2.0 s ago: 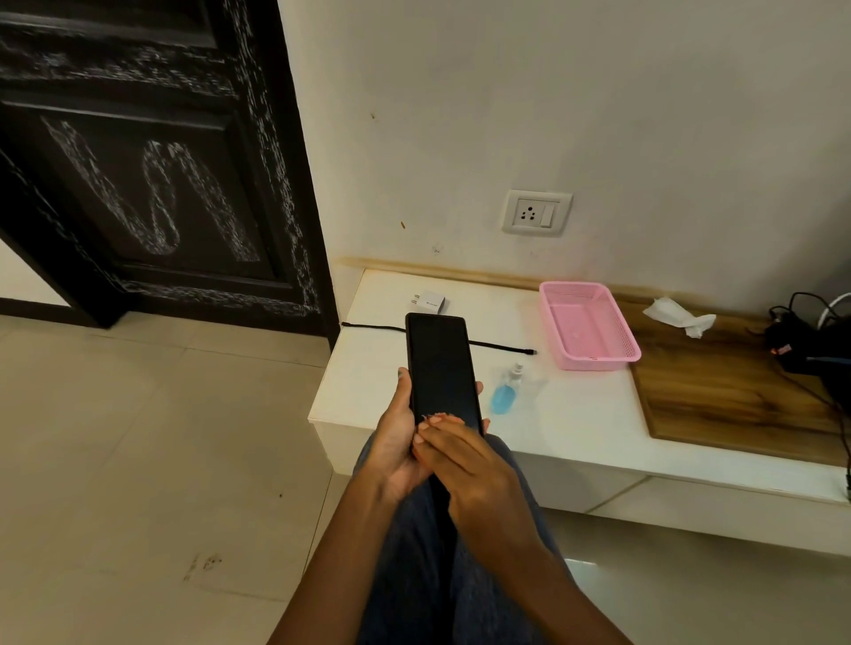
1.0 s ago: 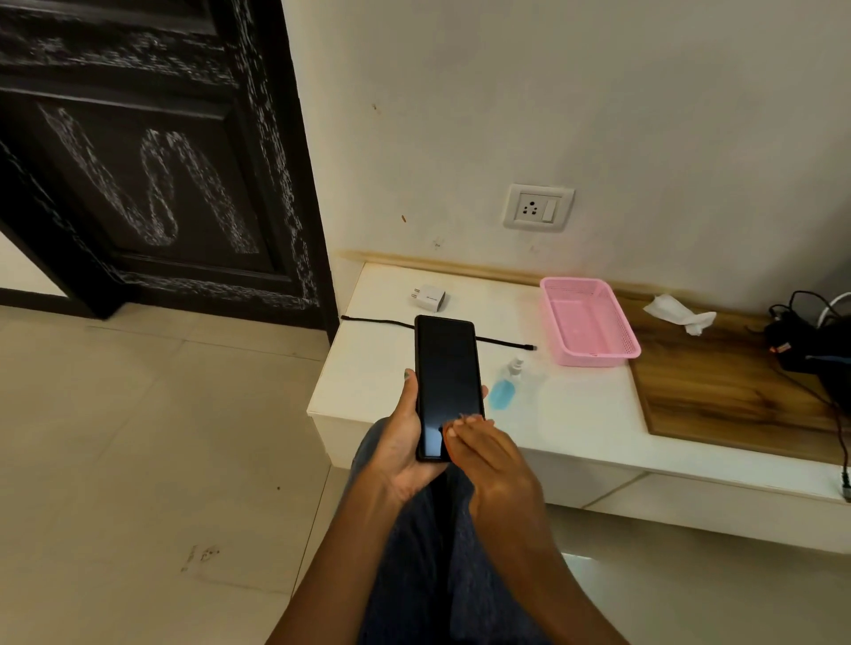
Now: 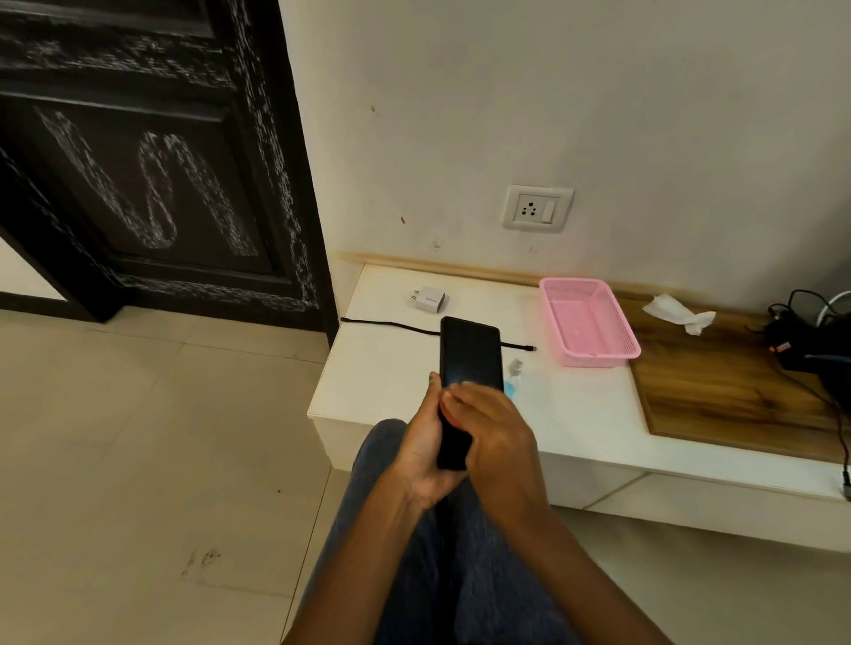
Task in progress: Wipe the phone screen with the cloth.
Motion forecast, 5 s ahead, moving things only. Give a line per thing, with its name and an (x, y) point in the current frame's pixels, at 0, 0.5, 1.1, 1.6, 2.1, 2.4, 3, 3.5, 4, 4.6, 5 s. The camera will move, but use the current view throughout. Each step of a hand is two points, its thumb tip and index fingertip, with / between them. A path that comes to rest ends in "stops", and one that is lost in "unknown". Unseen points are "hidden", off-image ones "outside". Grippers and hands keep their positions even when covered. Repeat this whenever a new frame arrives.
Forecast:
black smartphone: (471, 372) (456, 397) (453, 414) (461, 405) (455, 408) (454, 395) (436, 394) (433, 385) (428, 399) stops
orange cloth: (441, 429) (442, 426) (435, 341) (478, 347) (441, 344) (476, 367) (439, 441) (449, 422) (465, 403) (459, 409) (451, 399)
left hand: (441, 376)/(492, 392) (424, 387)/(485, 406) (433, 389)/(482, 398) (436, 386)/(479, 393) (432, 384)/(480, 395) (421, 380)/(473, 388) (398, 382)/(453, 395) (403, 380)/(460, 391) (406, 386)/(456, 386) (413, 386)/(466, 391) (412, 384)/(464, 389)
right hand: (464, 450)/(475, 426) (471, 436)/(478, 396) (452, 359)/(437, 344) (492, 369)/(475, 345) (461, 374)/(446, 345) (498, 391)/(479, 359) (422, 507)/(415, 466) (457, 406)/(450, 382) (465, 385)/(462, 369) (472, 385)/(474, 349) (439, 417)/(443, 399)

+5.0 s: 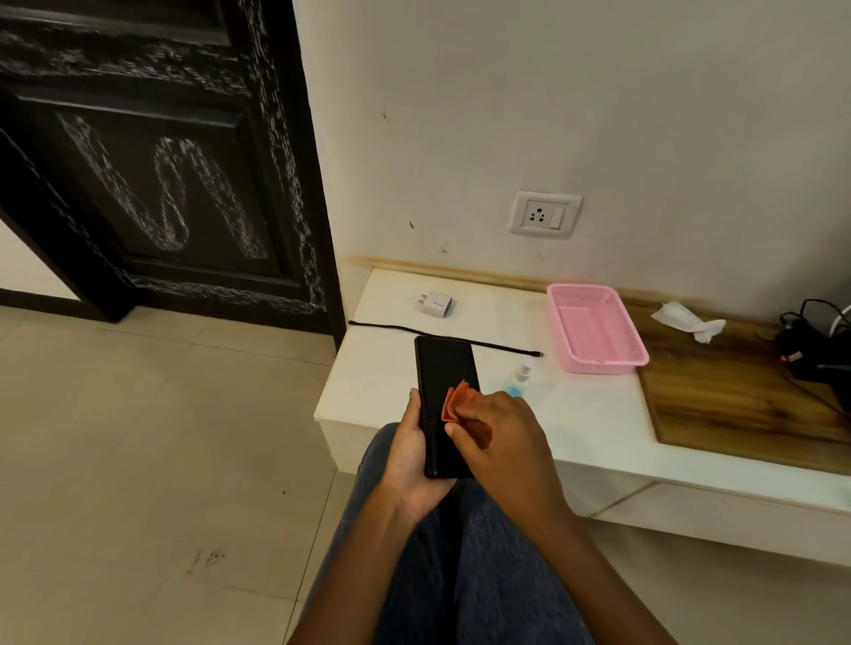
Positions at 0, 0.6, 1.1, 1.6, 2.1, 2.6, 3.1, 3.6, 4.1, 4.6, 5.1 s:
black smartphone: (439, 402) (476, 410) (472, 410) (464, 412) (452, 421) (443, 426) (461, 407) (467, 405) (460, 368) (456, 406) (452, 405)
orange cloth: (459, 403) (496, 336) (494, 342) (477, 363) (460, 374) (454, 376) (477, 334) (486, 364) (454, 393) (473, 346) (471, 383)
left hand: (420, 387)/(471, 394) (449, 393)/(497, 402) (446, 389)/(494, 401) (437, 385)/(487, 395) (440, 388)/(483, 397) (433, 389)/(477, 398) (446, 387)/(492, 398) (436, 386)/(485, 393) (428, 391)/(472, 397) (433, 387)/(479, 393) (421, 389)/(470, 394)
right hand: (447, 421)/(451, 403) (500, 341)/(504, 351) (496, 369)/(485, 334) (493, 423)/(467, 371) (471, 441)/(442, 389) (437, 431)/(424, 386) (472, 373)/(451, 332) (508, 424)/(477, 373) (442, 463)/(436, 435) (471, 376)/(449, 337) (491, 425)/(463, 384)

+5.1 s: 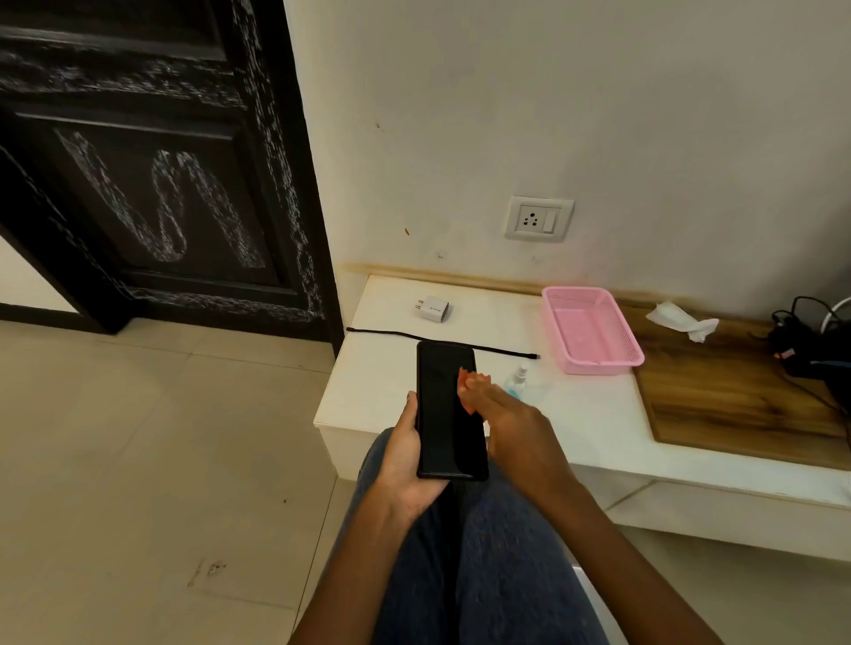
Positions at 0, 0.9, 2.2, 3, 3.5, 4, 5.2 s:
black smartphone: (449, 408) (435, 386) (428, 403) (431, 399) (446, 409) (426, 389) (430, 388)
orange cloth: (468, 386) (430, 413) (449, 434) (461, 399) (460, 340) (426, 417) (445, 346)
left hand: (419, 393)/(467, 397) (407, 394)/(442, 396) (399, 391)/(447, 410) (398, 386)/(449, 391) (425, 389)/(470, 397) (396, 387)/(442, 398) (403, 374)/(448, 374)
right hand: (488, 427)/(460, 387) (434, 447)/(408, 412) (457, 492)/(426, 452) (489, 464)/(456, 415) (466, 374)/(443, 339) (418, 471)/(391, 440) (435, 378)/(425, 355)

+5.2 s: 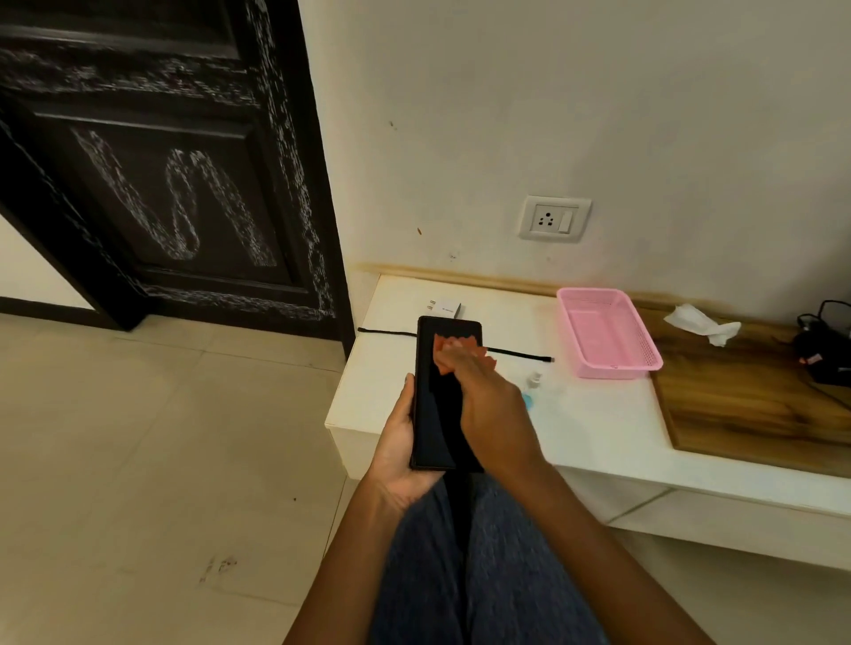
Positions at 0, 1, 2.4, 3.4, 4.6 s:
black smartphone: (444, 394) (431, 376) (442, 390) (437, 398) (448, 379)
orange cloth: (460, 351) (496, 486) (498, 492) (482, 502) (458, 444)
left hand: (417, 378)/(463, 379) (401, 365)/(445, 373) (415, 376)/(461, 383) (399, 379)/(443, 380) (408, 368)/(433, 384)
right hand: (450, 383)/(439, 360) (514, 462)/(495, 450) (516, 467)/(495, 453) (468, 449)/(451, 453) (457, 417)/(451, 415)

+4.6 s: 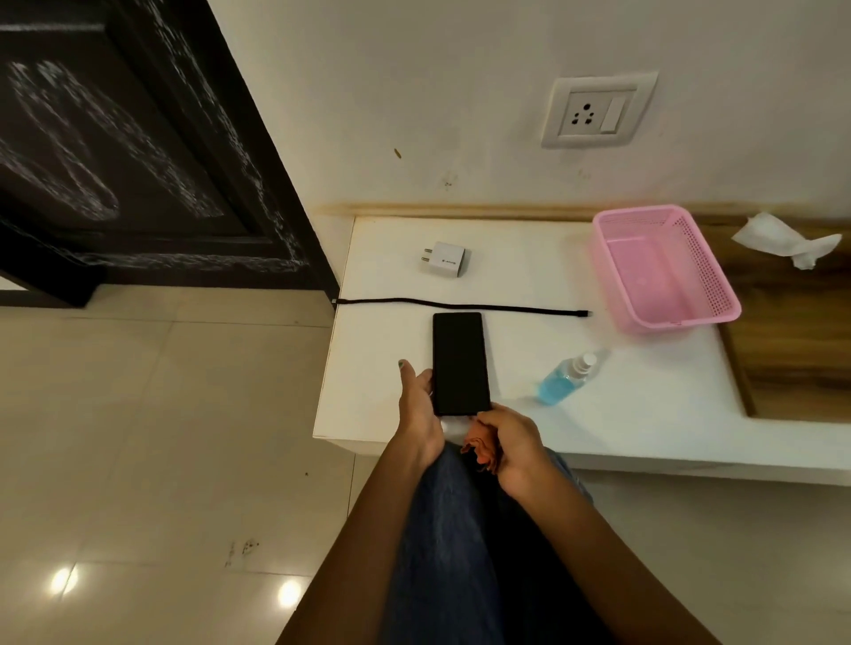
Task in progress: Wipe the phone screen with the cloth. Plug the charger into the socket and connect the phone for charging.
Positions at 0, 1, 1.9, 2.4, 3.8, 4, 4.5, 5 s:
orange cloth: (481, 444) (501, 445) (602, 402) (593, 416) stops
white charger adapter: (447, 258) (447, 258) (447, 258) (447, 258) (424, 270) (400, 307) (364, 330) (365, 328)
black charging cable: (460, 306) (460, 306) (460, 306) (460, 306) (460, 306) (460, 306) (460, 306) (483, 306)
left hand: (407, 360)/(441, 368) (457, 385)/(463, 368) (609, 408)/(595, 399) (569, 401)/(575, 405) (434, 323)/(401, 301) (428, 319)/(384, 292) (372, 325)/(355, 317) (373, 325)/(353, 322)
right hand: (478, 418)/(470, 414) (508, 426)/(510, 406) (632, 399)/(634, 378) (649, 389)/(646, 373) (415, 292)/(424, 255) (396, 327)/(392, 280) (361, 290)/(373, 278) (345, 301)/(355, 289)

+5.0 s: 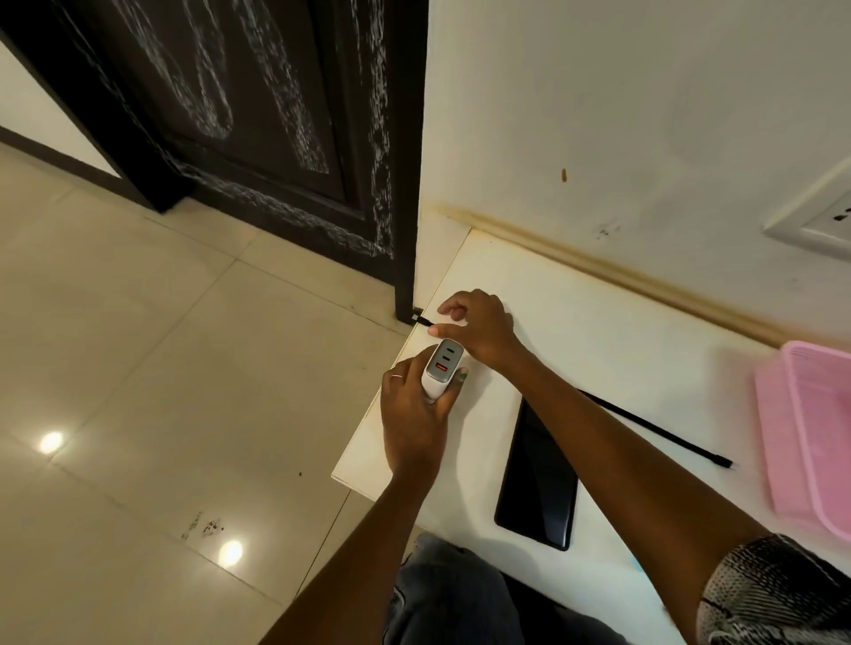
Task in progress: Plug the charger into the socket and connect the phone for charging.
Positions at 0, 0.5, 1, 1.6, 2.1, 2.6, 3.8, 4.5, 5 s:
white charger adapter: (441, 368) (451, 370) (453, 367) (454, 370) (447, 370) (457, 370) (836, 271) (844, 254) outside
black charging cable: (596, 399) (475, 300) (607, 355) (586, 342) (575, 340) (596, 357) (801, 313) (800, 299) (720, 391)
left hand: (455, 371)/(429, 353) (460, 373)/(436, 345) (462, 372)/(439, 347) (462, 373)/(444, 349) (455, 375)/(435, 354) (460, 375)/(438, 345) (482, 381)/(447, 342) stops
right hand: (428, 323)/(443, 313) (489, 302)/(482, 301) (482, 353)/(478, 344) (469, 352)/(469, 353) (452, 354)/(455, 343) (435, 391)/(465, 337) (794, 269)/outside (791, 259)/outside (807, 242)/outside

